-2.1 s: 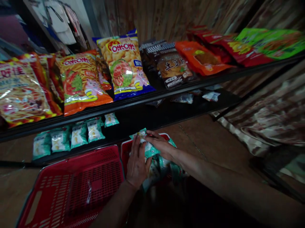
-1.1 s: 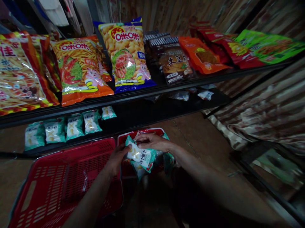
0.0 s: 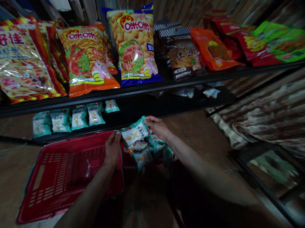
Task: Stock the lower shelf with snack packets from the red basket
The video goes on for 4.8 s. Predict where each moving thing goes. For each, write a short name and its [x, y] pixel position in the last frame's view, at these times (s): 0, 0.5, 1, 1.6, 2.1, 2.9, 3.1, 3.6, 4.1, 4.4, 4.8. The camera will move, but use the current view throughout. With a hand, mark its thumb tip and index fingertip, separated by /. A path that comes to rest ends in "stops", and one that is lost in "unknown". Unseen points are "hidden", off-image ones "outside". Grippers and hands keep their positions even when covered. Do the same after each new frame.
teal and white snack packet: [135, 134] [142, 132] [146, 137] [147, 140] [133, 128] [131, 123] [129, 126] [130, 126] [129, 129] [130, 131] [132, 131]
left hand: [122, 131]/[122, 134] [128, 135]/[128, 137] [138, 146]/[136, 137] [143, 153]/[141, 141] [133, 141]/[127, 131] [129, 131]/[126, 126] [127, 128]/[124, 126] [127, 128]/[123, 124] [116, 125]/[115, 125] [117, 128]/[113, 128] [119, 129]/[115, 130]
right hand: [143, 122]/[144, 121] [148, 118]/[148, 119] [148, 120]/[148, 121] [147, 122]/[147, 122] [143, 121]/[143, 122] [140, 133]/[144, 131] [140, 134]/[144, 132] [141, 136]/[144, 133] [140, 138]/[143, 134] [142, 137]/[144, 133] [145, 137]/[147, 133]

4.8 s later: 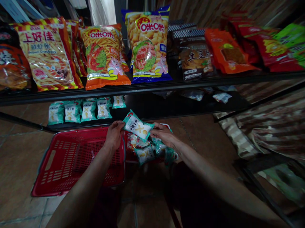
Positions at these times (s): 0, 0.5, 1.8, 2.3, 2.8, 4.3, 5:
teal and white snack packet: [138, 127] [137, 131] [140, 131] [141, 132] [142, 132] [140, 120] [141, 123]
left hand: [126, 123]/[123, 124] [127, 123]/[124, 121] [127, 126]/[125, 124] [131, 131]/[134, 129] [127, 125]/[124, 125] [124, 123]/[121, 118] [126, 122]/[123, 119]
right hand: [149, 133]/[152, 130] [150, 134]/[151, 132] [153, 127]/[154, 124] [153, 128]/[155, 124] [156, 130]/[157, 127] [156, 128]/[153, 127] [152, 130]/[155, 128]

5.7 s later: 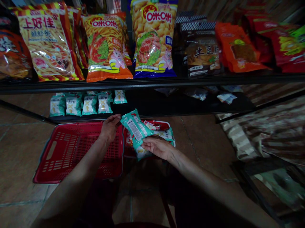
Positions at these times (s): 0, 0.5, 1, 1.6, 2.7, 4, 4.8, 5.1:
teal and white snack packet: [136, 128] [135, 130] [133, 130] [135, 128] [136, 115] [143, 122] [142, 117] [143, 118]
left hand: [122, 116]/[119, 115] [126, 117]/[124, 117] [124, 115]/[121, 118] [123, 115]/[121, 119] [137, 130]/[135, 127] [142, 135]/[139, 129] [143, 138]/[140, 125] [138, 133]/[139, 124]
right hand: [142, 140]/[146, 139] [142, 141]/[146, 140] [143, 139]/[146, 137] [145, 131]/[150, 135] [145, 125]/[145, 126] [150, 121]/[153, 118] [141, 126]/[139, 122] [146, 122]/[146, 116]

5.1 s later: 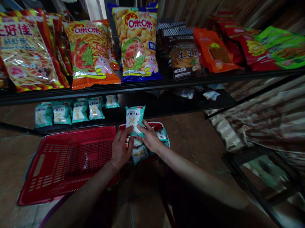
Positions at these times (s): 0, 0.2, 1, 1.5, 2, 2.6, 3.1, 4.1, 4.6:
teal and white snack packet: [135, 121] [136, 120] [130, 121] [130, 124] [127, 123] [115, 110] [109, 105] stops
left hand: [131, 138]/[131, 128] [124, 131]/[124, 125] [128, 130]/[127, 130] [128, 131]/[127, 132] [126, 131]/[124, 127] [115, 120]/[112, 114] stops
right hand: [138, 125]/[138, 119] [140, 124]/[139, 119] [134, 129]/[136, 119] [134, 131]/[136, 120] [133, 129]/[135, 124] [120, 117]/[124, 112] [115, 111]/[117, 106] stops

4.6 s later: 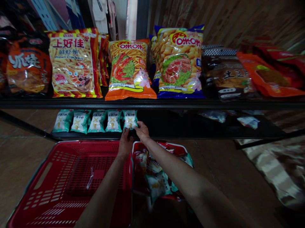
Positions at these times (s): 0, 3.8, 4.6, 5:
teal and white snack packet: [159, 186] [161, 174] [159, 154] [159, 154]
left hand: [131, 137]/[129, 128] [156, 171]/[154, 169] [150, 151]/[149, 149] [147, 148]/[148, 148]
right hand: [135, 127]/[135, 122] [172, 159]/[170, 155] [173, 150]/[176, 154] [175, 150]/[177, 153]

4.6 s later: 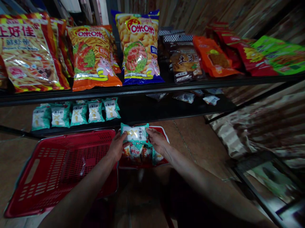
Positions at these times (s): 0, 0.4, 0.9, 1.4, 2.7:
teal and white snack packet: [135, 134] [135, 133] [146, 138] [149, 142] [142, 140]
left hand: [127, 132]/[127, 131] [124, 130]/[126, 130] [137, 145]/[135, 145] [142, 153]/[141, 153] [138, 149]/[138, 144]
right hand: [145, 129]/[149, 132] [147, 128]/[149, 130] [148, 122]/[149, 122] [148, 123]/[148, 124] [144, 121]/[144, 119]

